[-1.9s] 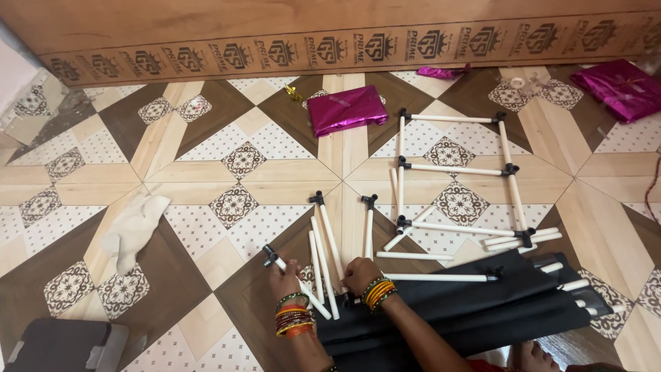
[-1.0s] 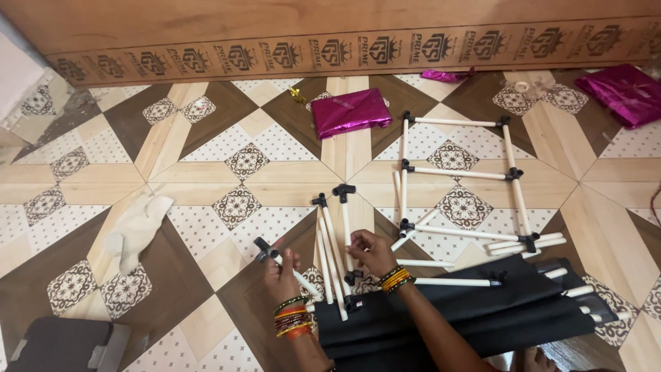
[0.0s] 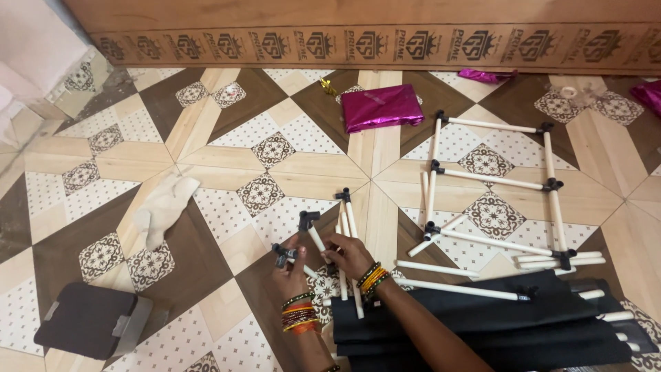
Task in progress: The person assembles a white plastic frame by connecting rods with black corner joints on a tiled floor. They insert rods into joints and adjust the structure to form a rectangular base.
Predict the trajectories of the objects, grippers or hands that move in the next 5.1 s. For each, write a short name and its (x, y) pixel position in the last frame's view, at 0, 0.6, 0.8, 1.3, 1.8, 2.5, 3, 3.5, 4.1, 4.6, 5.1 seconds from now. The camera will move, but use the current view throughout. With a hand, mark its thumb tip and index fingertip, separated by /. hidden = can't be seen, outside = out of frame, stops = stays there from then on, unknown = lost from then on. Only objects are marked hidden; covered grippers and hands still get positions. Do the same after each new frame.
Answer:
white rod with one black corner joint: (297, 263) (299, 259) (301, 257) (299, 262) (301, 262) (287, 273) (304, 263) (291, 272) (282, 263) (289, 258) (300, 256)
white rod with two black joints: (319, 243) (321, 244) (319, 240) (322, 257) (325, 259) (312, 265) (330, 243) (352, 218) (322, 251) (317, 248) (317, 246)
left hand: (303, 249)/(293, 238) (311, 251)/(306, 242) (315, 249)/(310, 239) (315, 248)/(315, 243) (317, 248)/(318, 244) (295, 256)/(299, 254) (311, 245)/(313, 240) (303, 257)/(306, 258) (295, 258)/(286, 239) (305, 254)/(299, 241) (315, 262)/(307, 244)
right hand: (323, 253)/(321, 242) (326, 254)/(325, 245) (327, 258)/(327, 250) (329, 273)/(325, 267) (334, 278)/(326, 272) (346, 258)/(332, 279) (356, 250)/(349, 236) (368, 211)/(357, 208) (315, 241)/(314, 234) (316, 252)/(312, 240) (318, 253)/(310, 243)

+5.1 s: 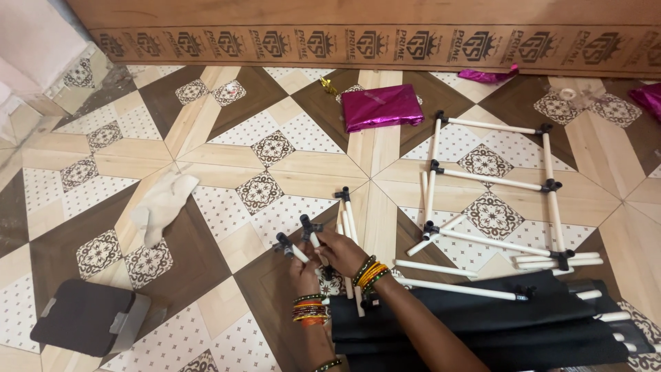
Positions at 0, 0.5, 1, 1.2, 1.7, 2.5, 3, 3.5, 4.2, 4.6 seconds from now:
white rod with one black corner joint: (299, 254) (299, 257) (300, 259) (302, 259) (309, 254) (269, 229) (258, 236) (265, 245) (290, 268) (278, 274)
white rod with two black joints: (316, 244) (323, 243) (333, 230) (350, 216) (373, 237) (356, 278) (347, 273) (376, 254) (330, 254) (326, 249)
white rod with black end joint: (351, 222) (351, 222) (351, 222) (351, 222) (351, 222) (343, 273) (330, 269) (372, 248) stops
black corner joint: (342, 193) (342, 193) (342, 193) (342, 193) (342, 193) (282, 223) (273, 230) (278, 241) (300, 256) (286, 257)
plain white rod: (348, 283) (348, 283) (348, 283) (348, 283) (348, 283) (348, 283) (348, 283) (348, 283) (348, 283) (324, 244)
left hand: (313, 260)/(306, 243) (315, 259)/(309, 241) (316, 259)/(311, 242) (317, 259)/(311, 242) (325, 258)/(321, 244) (285, 221)/(281, 207) (278, 226)/(273, 217) (280, 233)/(278, 226) (296, 255)/(300, 244) (284, 259)/(282, 251)
right hand: (316, 250)/(309, 241) (327, 255)/(317, 240) (334, 246)/(328, 232) (349, 233)/(346, 227) (367, 257)/(371, 268) (357, 289)/(350, 293) (355, 286)/(352, 286) (384, 269)/(383, 272) (334, 266)/(346, 265) (330, 267)/(337, 264)

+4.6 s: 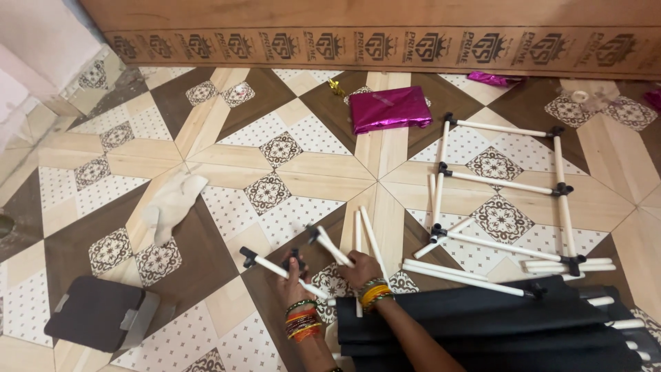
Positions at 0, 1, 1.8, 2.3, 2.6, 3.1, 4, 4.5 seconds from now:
white rod with one black corner joint: (286, 275) (269, 269) (268, 260) (274, 257) (267, 264) (274, 259) (276, 263) (271, 261)
white rod with two black joints: (335, 251) (352, 269) (339, 271) (336, 267) (328, 266) (329, 260) (334, 273) (348, 269)
black corner joint: (294, 258) (285, 251) (292, 242) (303, 243) (304, 247) (312, 250) (298, 243) (295, 240)
plain white rod: (333, 245) (327, 289) (329, 287) (332, 298) (320, 303) (316, 307) (306, 316) (336, 317)
left hand: (293, 260)/(291, 252) (285, 251)/(280, 242) (296, 250)/(284, 235) (306, 251)/(295, 236) (300, 261)/(290, 240) (313, 262)/(295, 237) (301, 250)/(295, 234) (298, 246)/(289, 234)
right hand: (338, 269)/(345, 266) (344, 283)/(338, 281) (333, 282)/(328, 281) (328, 278)/(323, 273) (319, 277)/(312, 269) (320, 271)/(315, 261) (331, 276)/(320, 267) (343, 268)/(334, 247)

